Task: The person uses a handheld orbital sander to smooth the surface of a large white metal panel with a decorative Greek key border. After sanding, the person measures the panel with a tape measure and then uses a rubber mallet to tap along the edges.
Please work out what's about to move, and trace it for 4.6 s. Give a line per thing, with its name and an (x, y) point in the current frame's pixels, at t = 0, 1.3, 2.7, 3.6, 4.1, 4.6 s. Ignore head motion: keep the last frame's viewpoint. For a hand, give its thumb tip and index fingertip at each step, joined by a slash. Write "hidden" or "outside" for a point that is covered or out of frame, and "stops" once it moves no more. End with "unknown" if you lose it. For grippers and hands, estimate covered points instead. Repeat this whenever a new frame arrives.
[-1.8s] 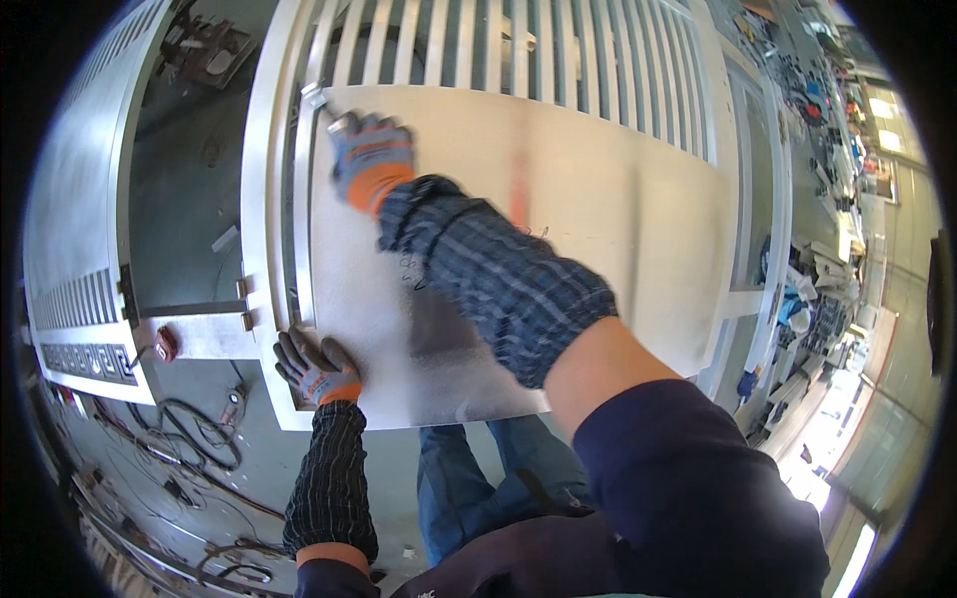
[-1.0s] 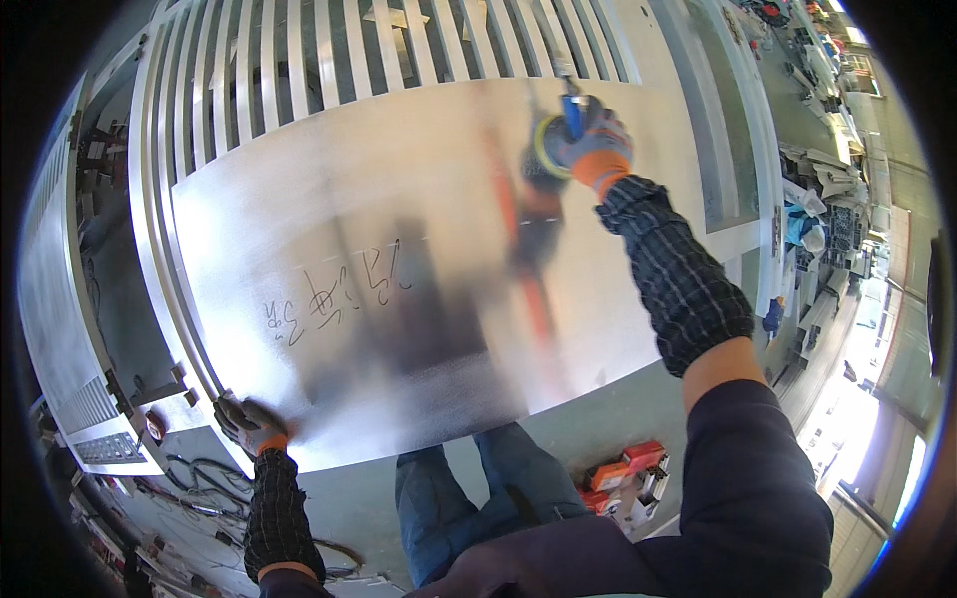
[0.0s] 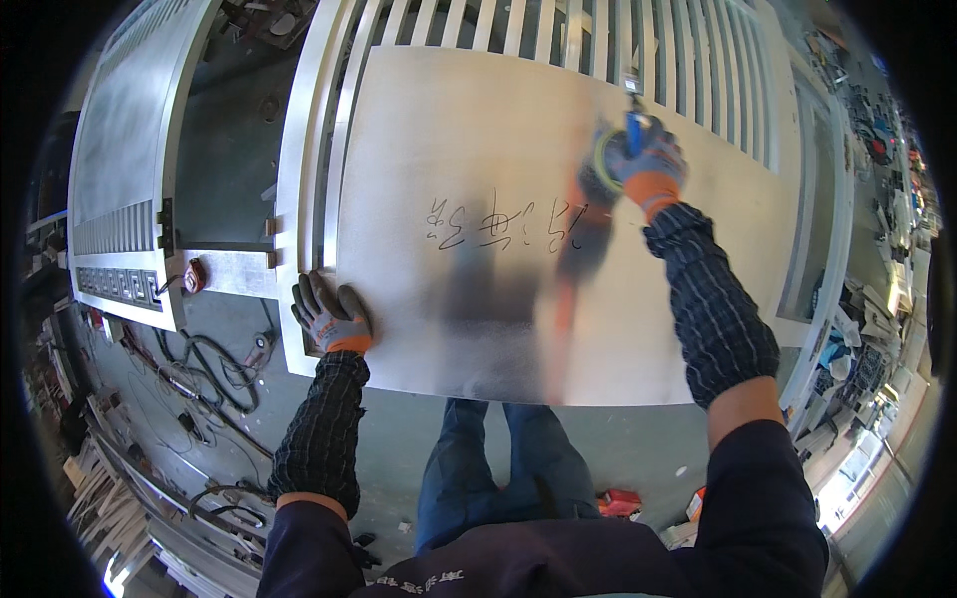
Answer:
blue and yellow pneumatic orbital sander: (627, 151) (750, 265) (492, 196) (723, 294) (482, 237) (541, 245)
right hand: (620, 145)/(655, 127) (748, 257)/(774, 254) (477, 206)/(500, 171) (720, 287)/(748, 282) (470, 249)/(500, 207) (530, 252)/(566, 219)

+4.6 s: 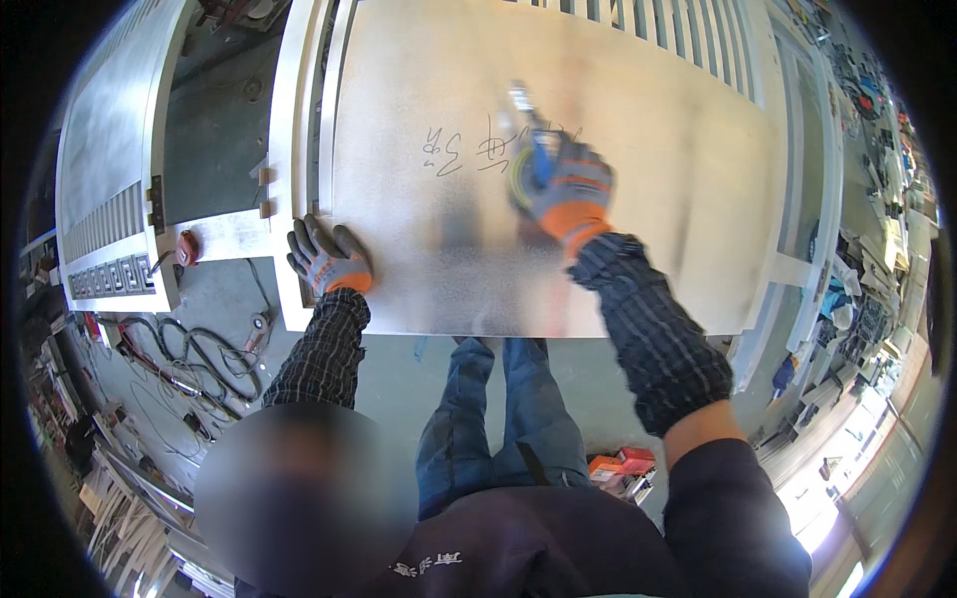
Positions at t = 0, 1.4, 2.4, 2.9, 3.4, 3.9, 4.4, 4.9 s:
blue and yellow pneumatic orbital sander: (540, 169) (581, 251) (684, 253) (529, 247) (735, 274) (691, 291) (702, 122) (699, 280)
left hand: (342, 228)/(305, 217) (349, 228)/(314, 213) (343, 240)/(305, 216) (376, 221)/(341, 196) (460, 209)/(417, 188) (455, 215)/(417, 194) (467, 217)/(425, 196) (465, 222)/(424, 200)
right hand: (529, 177)/(563, 143) (568, 262)/(598, 230) (671, 249)/(708, 244) (516, 267)/(547, 214) (727, 274)/(753, 267) (681, 304)/(714, 277) (697, 117)/(720, 112) (695, 282)/(714, 263)

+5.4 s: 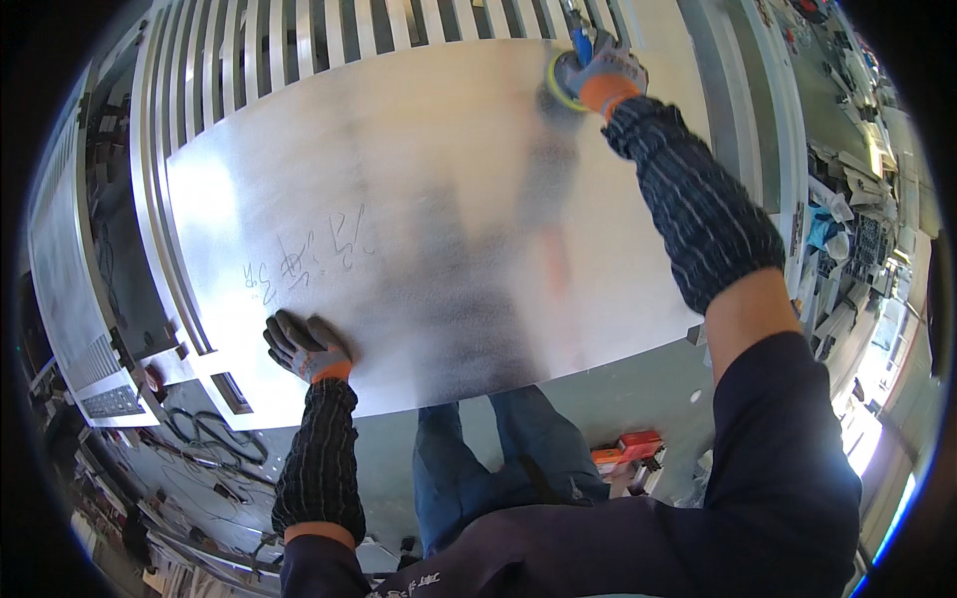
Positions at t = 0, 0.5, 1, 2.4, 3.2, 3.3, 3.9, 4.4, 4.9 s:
blue and yellow pneumatic orbital sander: (577, 70) (613, 218) (622, 137) (638, 85) (563, 60) (534, 126) (504, 45) (449, 307) (333, 66)
left hand: (314, 321)/(276, 315) (318, 323)/(278, 317) (313, 323)/(275, 315) (310, 323)/(274, 315) (317, 319)/(279, 311) (319, 320)/(280, 314) (323, 318)/(283, 309) (326, 318)/(287, 310) (332, 316)/(294, 307)
right hand: (566, 66)/(600, 52) (608, 226)/(635, 190) (613, 139)/(646, 109) (631, 85)/(663, 68) (550, 73)/(587, 41) (536, 149)/(566, 100) (493, 51)/(530, 11) (460, 332)/(446, 282) (321, 71)/(353, 28)

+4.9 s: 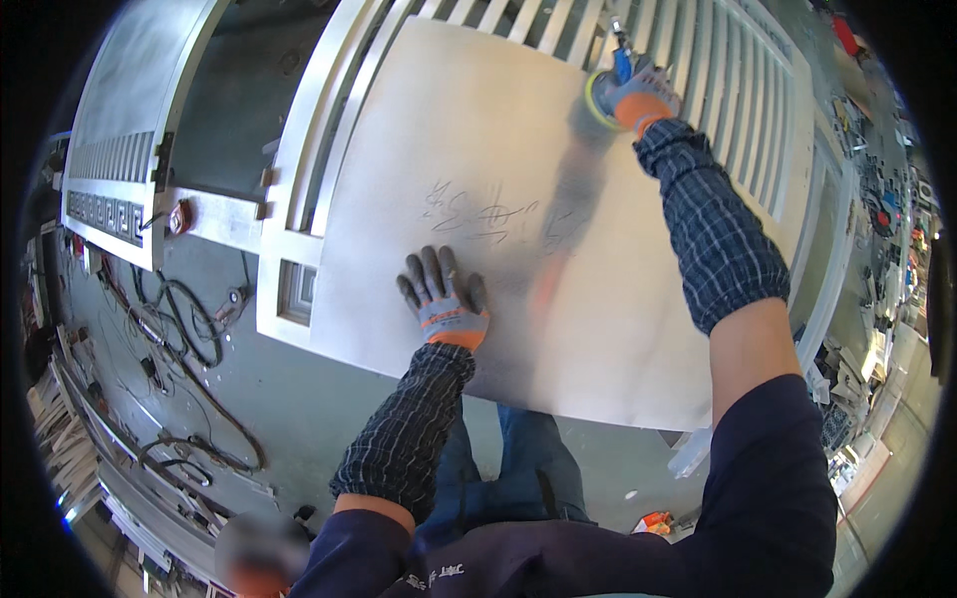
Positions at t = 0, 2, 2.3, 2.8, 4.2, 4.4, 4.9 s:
blue and yellow pneumatic orbital sander: (615, 88) (484, 218) (463, 192) (414, 196) (573, 218) (602, 247) (590, 267)
left hand: (476, 281)/(442, 251) (348, 273)/(311, 262) (348, 274)/(309, 261) (342, 276)/(303, 265) stops
right hand: (608, 85)/(647, 77) (461, 216)/(480, 174) (457, 198)/(479, 158) (426, 213)/(439, 164) (566, 222)/(590, 197) (589, 241)/(616, 219) (584, 262)/(609, 237)

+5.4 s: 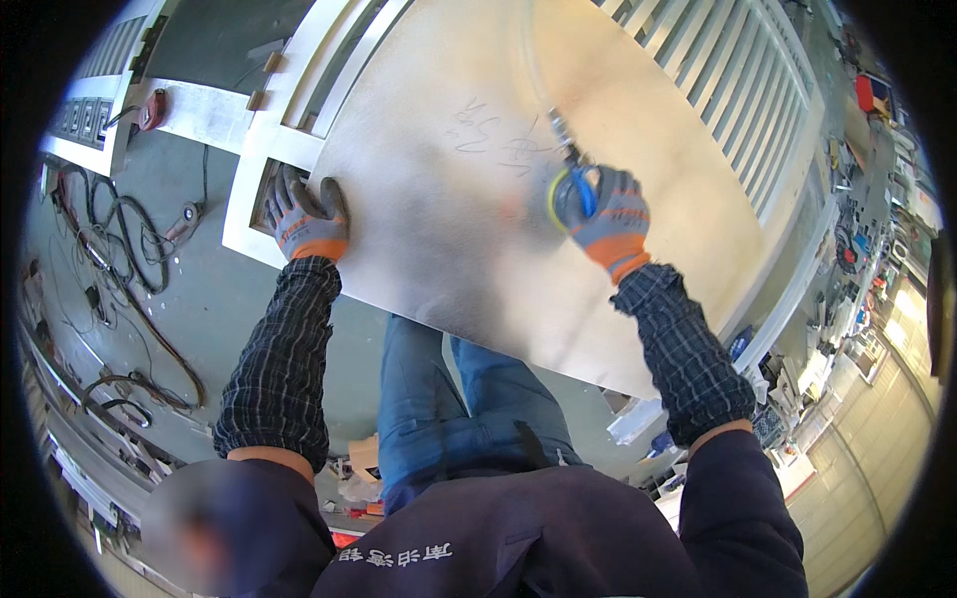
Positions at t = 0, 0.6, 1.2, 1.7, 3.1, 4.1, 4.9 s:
blue and yellow pneumatic orbital sander: (576, 194) (622, 147) (631, 135) (639, 133) (563, 155) (596, 210) (427, 105)
right hand: (579, 192)/(615, 164) (610, 150)/(647, 134) (611, 145)/(653, 134) (624, 138)/(662, 127) (554, 154)/(586, 129) (578, 208)/(613, 193) (426, 121)/(463, 92)

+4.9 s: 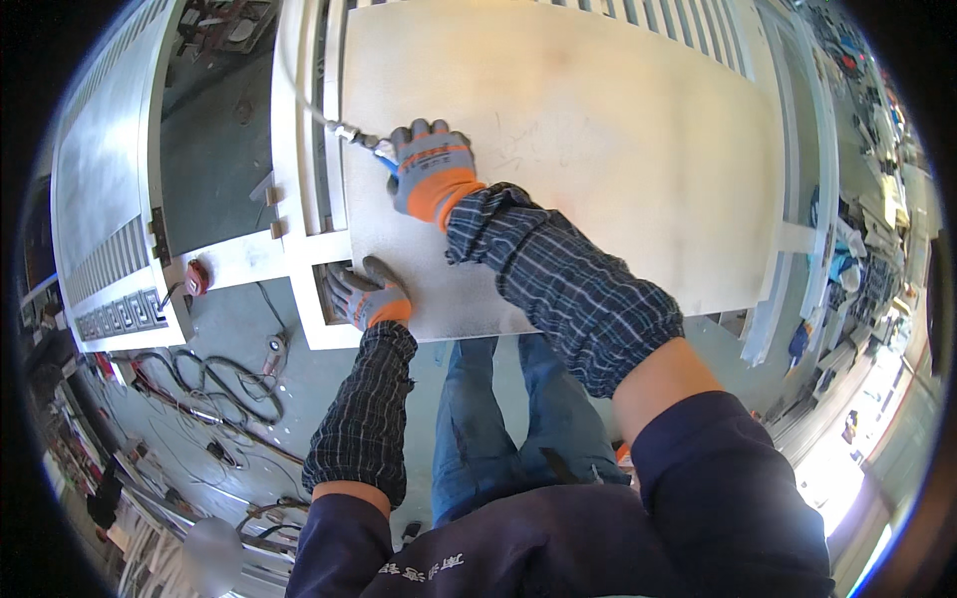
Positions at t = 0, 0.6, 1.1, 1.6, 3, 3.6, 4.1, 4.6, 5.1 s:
blue and yellow pneumatic orbital sander: (404, 164) (519, 206) (638, 269) (434, 218) (468, 128) (472, 123) (465, 130) (456, 139) (459, 151)
left hand: (374, 262)/(331, 268) (376, 265)/(330, 268) (384, 271)/(343, 270) (371, 269)/(340, 262) (382, 281)/(346, 270) (382, 280)/(347, 267) (382, 283)/(348, 268) stops
right hand: (411, 177)/(423, 138) (514, 225)/(538, 191) (620, 269)/(653, 254) (432, 243)/(456, 200) (466, 131)/(500, 100) (472, 122)/(501, 92) (468, 127)/(500, 97) (457, 142)/(483, 112) (450, 153)/(476, 125)

